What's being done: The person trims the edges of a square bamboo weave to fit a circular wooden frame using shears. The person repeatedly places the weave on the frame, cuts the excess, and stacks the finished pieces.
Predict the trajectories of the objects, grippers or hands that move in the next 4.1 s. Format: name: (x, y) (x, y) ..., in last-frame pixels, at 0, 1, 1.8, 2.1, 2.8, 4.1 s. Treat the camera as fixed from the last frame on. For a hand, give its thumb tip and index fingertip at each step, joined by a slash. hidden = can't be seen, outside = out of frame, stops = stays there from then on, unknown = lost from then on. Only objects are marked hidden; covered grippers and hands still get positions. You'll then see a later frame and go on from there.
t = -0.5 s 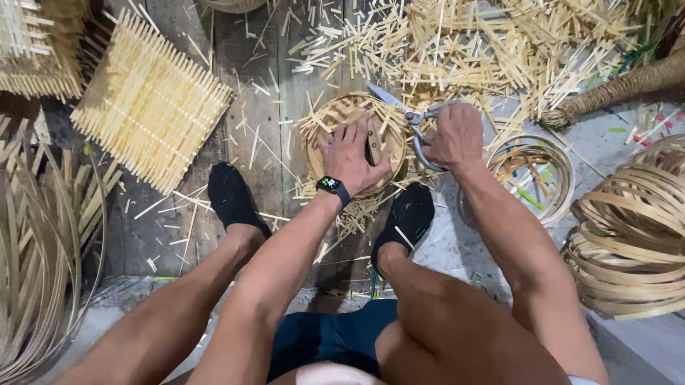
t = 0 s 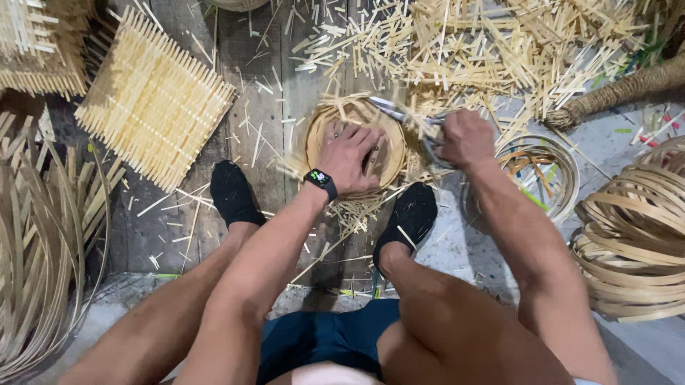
left hand: (375, 183)/(378, 130) (380, 166)/(365, 116) (384, 168)/(374, 111) (394, 157)/(366, 112) (374, 185)/(384, 132) (390, 165)/(359, 112)
right hand: (437, 134)/(452, 123) (446, 133)/(456, 120) (446, 130)/(456, 119) (434, 133)/(452, 113) (445, 136)/(461, 116) (442, 149)/(456, 136)

